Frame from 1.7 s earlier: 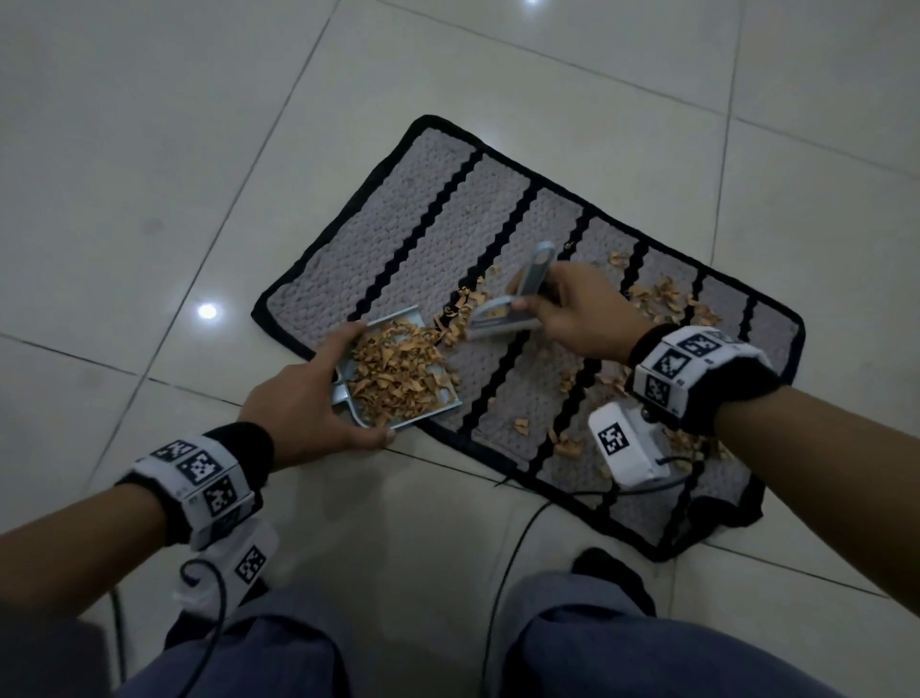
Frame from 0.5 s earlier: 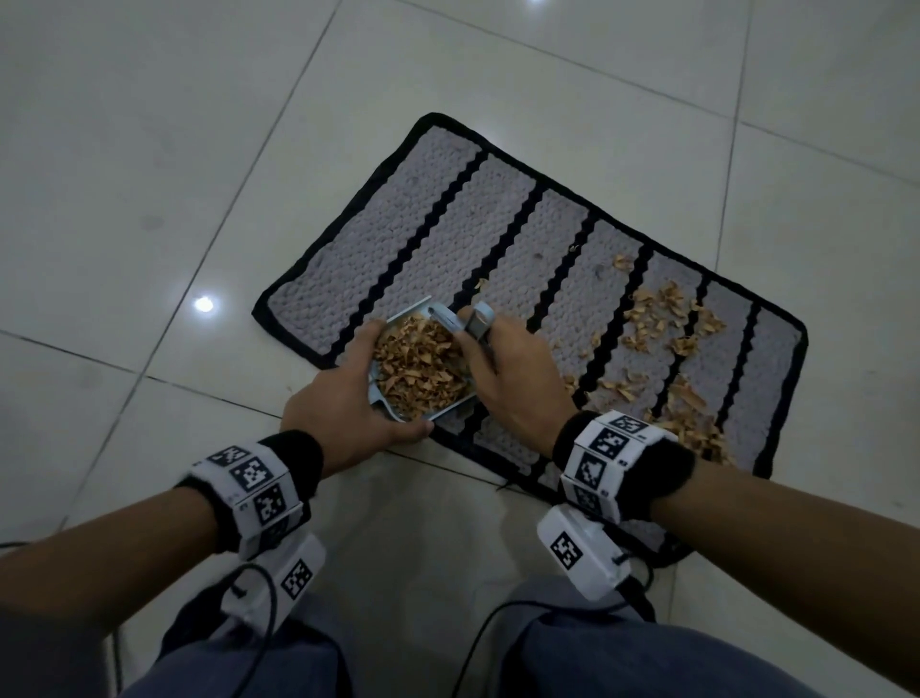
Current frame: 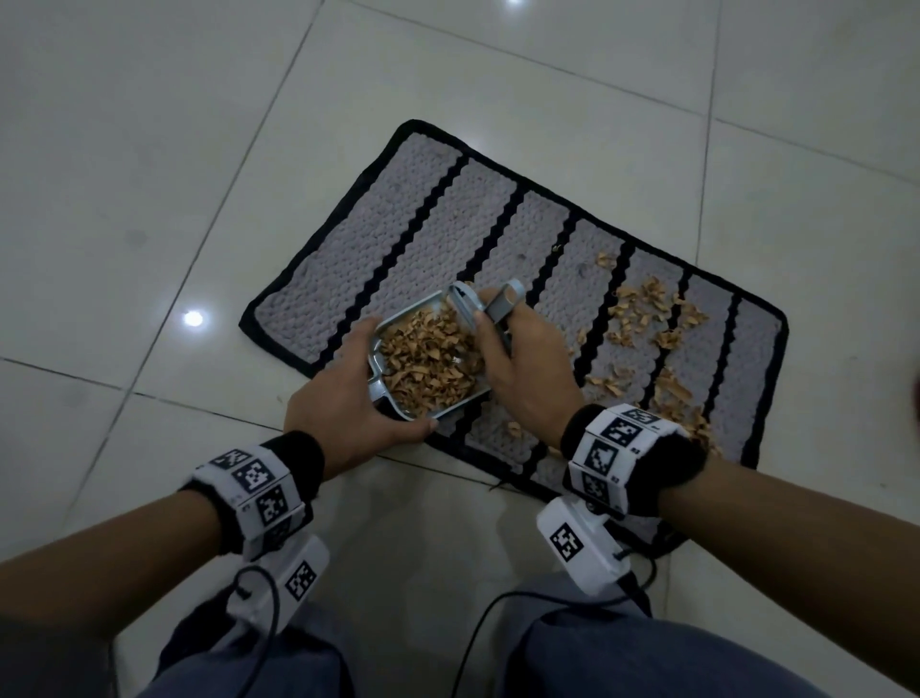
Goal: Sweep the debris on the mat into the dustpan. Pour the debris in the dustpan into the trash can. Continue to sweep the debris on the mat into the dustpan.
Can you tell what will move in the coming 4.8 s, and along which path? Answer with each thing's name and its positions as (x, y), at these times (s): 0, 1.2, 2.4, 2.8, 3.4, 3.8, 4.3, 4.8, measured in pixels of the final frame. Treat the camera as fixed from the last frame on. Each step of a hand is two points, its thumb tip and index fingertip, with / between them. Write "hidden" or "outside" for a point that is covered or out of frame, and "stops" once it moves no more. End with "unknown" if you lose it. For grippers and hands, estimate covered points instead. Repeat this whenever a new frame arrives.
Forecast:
small light blue dustpan: (427, 358) outside outside outside outside outside outside (807, 282)
small light blue hand brush: (479, 305) outside outside outside outside outside outside (882, 306)
left hand: (440, 420)/(382, 316) outside outside outside outside outside outside (785, 357)/(809, 207)
right hand: (479, 313)/(477, 319) outside outside outside outside outside outside (908, 301)/(897, 291)

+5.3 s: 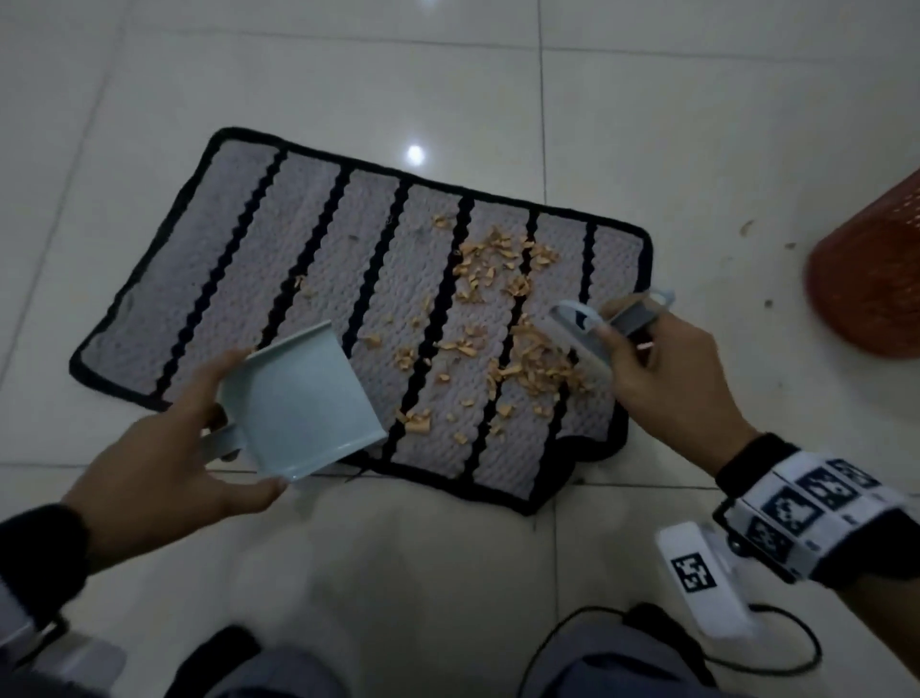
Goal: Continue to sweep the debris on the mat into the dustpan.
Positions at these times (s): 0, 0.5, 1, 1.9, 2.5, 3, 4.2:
small light blue dustpan: (299, 403) (297, 431) (316, 434) (320, 434) stops
small light blue hand brush: (597, 332) (599, 347) (524, 358) (481, 395) (462, 400) (436, 373) (403, 321)
left hand: (288, 499)/(253, 357) (291, 507)/(256, 381) (322, 507)/(266, 390) (329, 499)/(264, 391) (328, 500)/(265, 394) (326, 496)/(263, 393) (338, 488)/(267, 398)
right hand: (598, 328)/(593, 325) (589, 349)/(590, 370) (518, 364)/(515, 376) (486, 388)/(484, 397) (462, 392)/(462, 404) (447, 362)/(439, 369) (407, 330)/(407, 321)

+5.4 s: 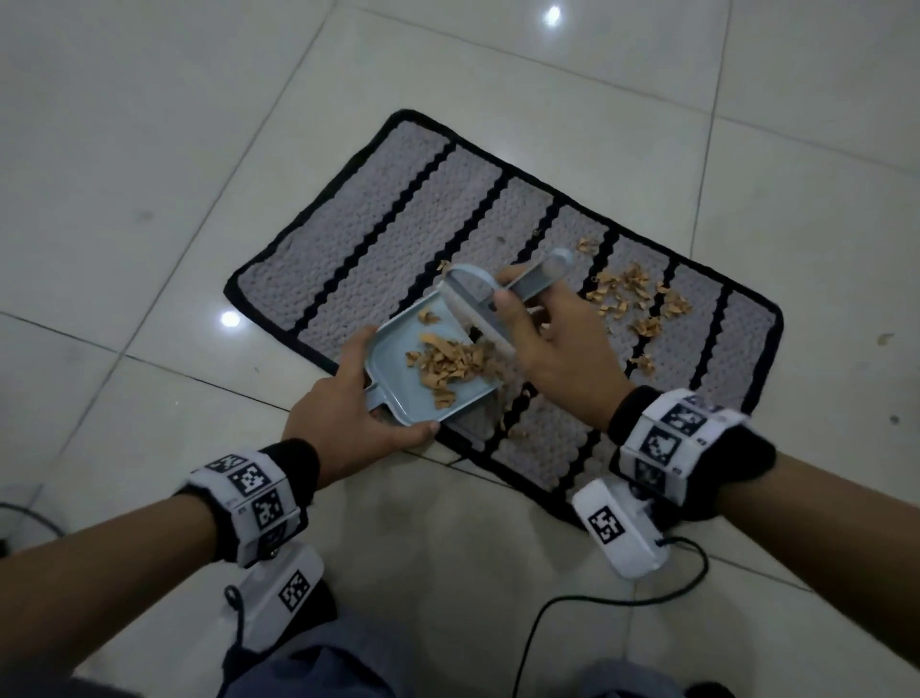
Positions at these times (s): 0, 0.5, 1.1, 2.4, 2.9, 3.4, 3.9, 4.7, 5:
small light blue dustpan: (428, 360) (366, 357) (342, 397) (377, 392) (383, 385) (381, 379) (391, 379) (423, 381) (442, 382)
small light blue hand brush: (493, 299) (452, 220) (423, 264) (508, 308) (478, 282) (479, 281) (556, 393) (533, 342) (602, 256)
left hand: (438, 425)/(379, 327) (374, 420)/(319, 321) (344, 460)/(297, 361) (384, 460)/(331, 349) (387, 449)/(338, 343) (377, 436)/(337, 321) (381, 434)/(351, 319) (417, 438)/(386, 327) (440, 440)/(385, 332)
right hand: (502, 293)/(492, 284) (461, 215)/(454, 216) (440, 263)/(425, 263) (526, 295)/(505, 302) (497, 284)/(485, 283) (496, 284)/(485, 284) (563, 386)/(571, 405) (536, 330)/(533, 341) (600, 250)/(596, 255)

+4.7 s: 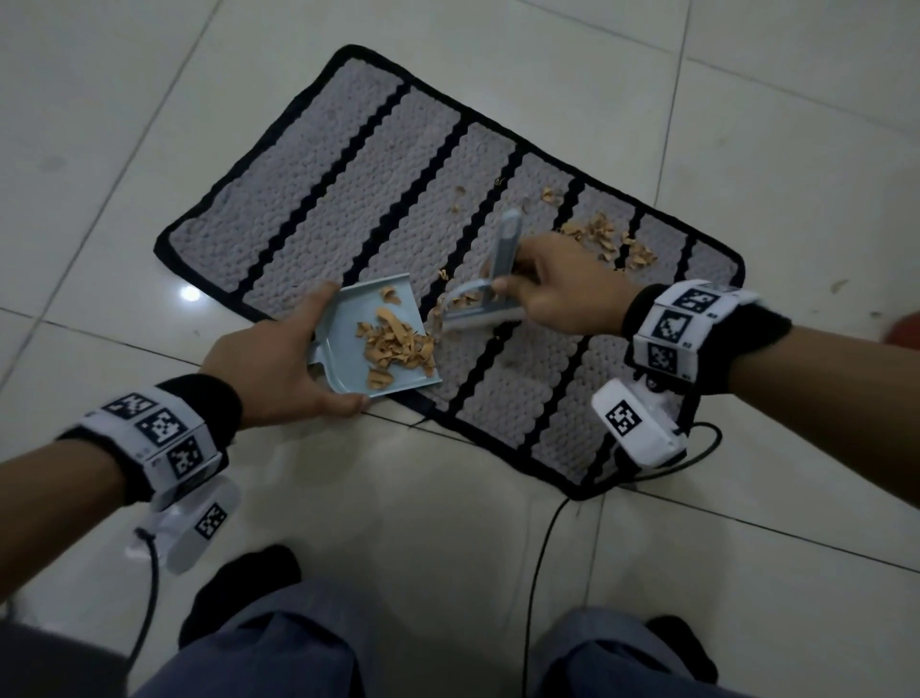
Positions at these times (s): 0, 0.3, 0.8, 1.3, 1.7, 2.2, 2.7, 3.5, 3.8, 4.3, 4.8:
small light blue dustpan: (377, 338) (397, 339) (406, 339) (400, 342) (376, 339) (375, 339) (408, 391) (437, 406) (432, 406) (395, 423) (401, 426)
small light blue hand brush: (490, 292) (561, 200) (448, 278) (435, 309) (511, 246) (422, 301) (474, 358) (477, 335) (461, 391) (553, 327) (526, 356)
left hand: (372, 397)/(334, 281) (397, 398)/(335, 287) (417, 400)/(342, 296) (414, 401)/(343, 293) (383, 397)/(319, 288) (382, 397)/(325, 286) (420, 461)/(355, 342) (457, 465)/(383, 364) (456, 468)/(385, 366) (397, 496)/(344, 380) (395, 492)/(345, 377)
right hand: (493, 280)/(490, 291) (558, 192)/(555, 199) (453, 292)/(449, 284) (443, 315)/(436, 314) (511, 238)/(507, 247) (418, 318)/(418, 312) (478, 361)/(460, 352) (487, 347)/(482, 343) (492, 402)/(470, 382) (560, 335)/(549, 327) (540, 363)/(530, 356)

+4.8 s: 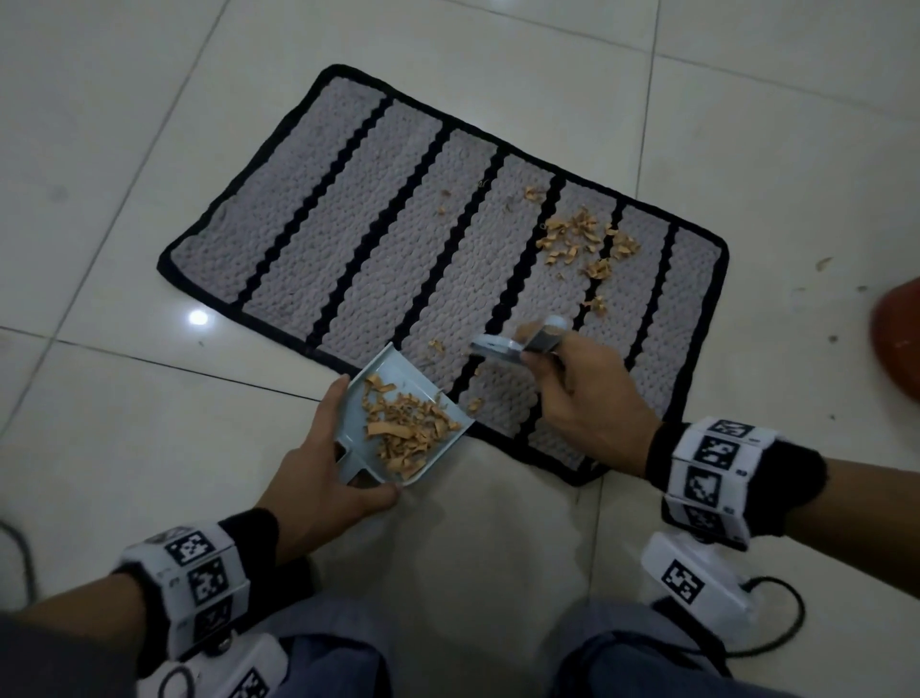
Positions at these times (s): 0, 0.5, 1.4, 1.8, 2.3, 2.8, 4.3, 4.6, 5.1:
small light blue dustpan: (400, 420) (367, 417) (391, 417) (385, 417) (404, 417) (416, 414) (456, 416) (487, 412) (533, 372)
small light blue hand brush: (515, 344) (501, 348) (512, 354) (484, 355) (529, 328) (467, 364) (625, 360) (676, 375) (630, 323)
left hand: (396, 485)/(344, 376) (364, 498)/(322, 372) (383, 487)/(339, 374) (376, 491)/(334, 375) (405, 483)/(346, 372) (416, 479)/(355, 371) (448, 484)/(408, 361) (475, 479)/(444, 355) (521, 431)/(492, 324)
right hand: (528, 350)/(518, 344) (515, 340)/(509, 344) (523, 345)/(517, 347) (496, 349)/(490, 351) (535, 333)/(531, 337) (482, 371)/(478, 372) (625, 362)/(616, 353) (688, 379)/(679, 364) (643, 337)/(629, 315)

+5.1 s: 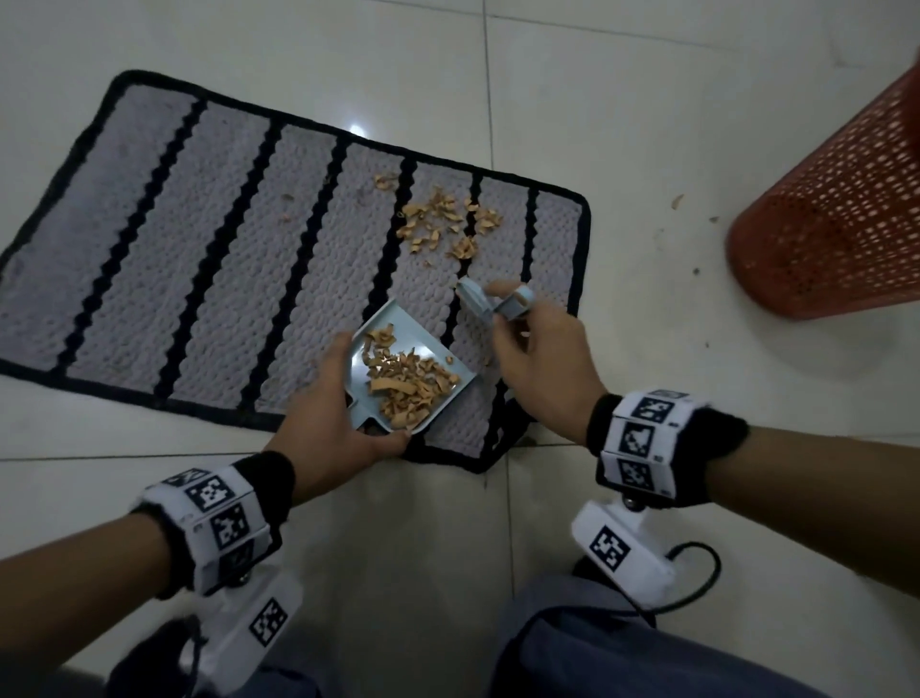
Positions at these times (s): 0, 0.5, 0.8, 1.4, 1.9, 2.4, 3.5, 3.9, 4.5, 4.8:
small light blue dustpan: (408, 371) (415, 383) (417, 383) (418, 343) (422, 328) (424, 324) (389, 334) (394, 334) (385, 337) (369, 324)
small light blue hand brush: (487, 302) (468, 324) (536, 261) (509, 180) (455, 255) (496, 213) (393, 299) (512, 234) (427, 269) (379, 324)
left hand: (406, 436)/(357, 331) (418, 450)/(362, 342) (418, 450)/(360, 343) (433, 399)/(360, 314) (441, 380)/(368, 305) (444, 374)/(363, 299) (426, 380)/(345, 321) (408, 392)/(335, 308) (392, 402)/(331, 290) (399, 404)/(331, 291)
right hand: (501, 314)/(485, 294) (481, 320)/(470, 295) (549, 256)/(545, 231) (523, 191)/(512, 173) (474, 258)/(458, 246) (509, 202)/(501, 201) (422, 294)/(399, 291) (521, 230)/(513, 229) (434, 274)/(421, 263) (380, 337)/(367, 312)

